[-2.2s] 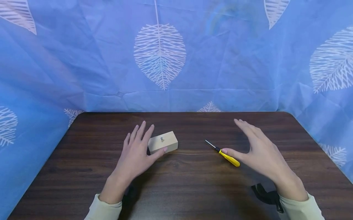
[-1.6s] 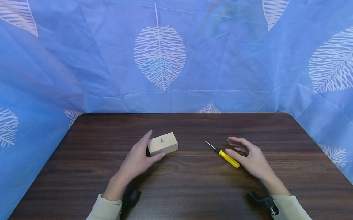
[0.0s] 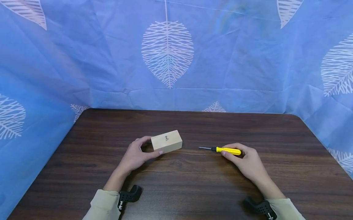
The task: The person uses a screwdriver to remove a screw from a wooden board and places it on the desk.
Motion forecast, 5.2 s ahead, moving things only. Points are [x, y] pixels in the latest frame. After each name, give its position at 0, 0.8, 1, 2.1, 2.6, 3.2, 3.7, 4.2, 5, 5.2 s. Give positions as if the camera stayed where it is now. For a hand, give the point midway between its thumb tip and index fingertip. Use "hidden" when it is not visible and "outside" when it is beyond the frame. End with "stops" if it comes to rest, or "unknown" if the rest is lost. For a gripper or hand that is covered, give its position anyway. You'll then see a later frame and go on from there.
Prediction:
yellow-handled screwdriver: [223, 150] [200, 124] [193, 119] [171, 119] [166, 122] stops
right hand: [226, 149] [203, 121] [197, 117] [174, 117] [167, 120] stops

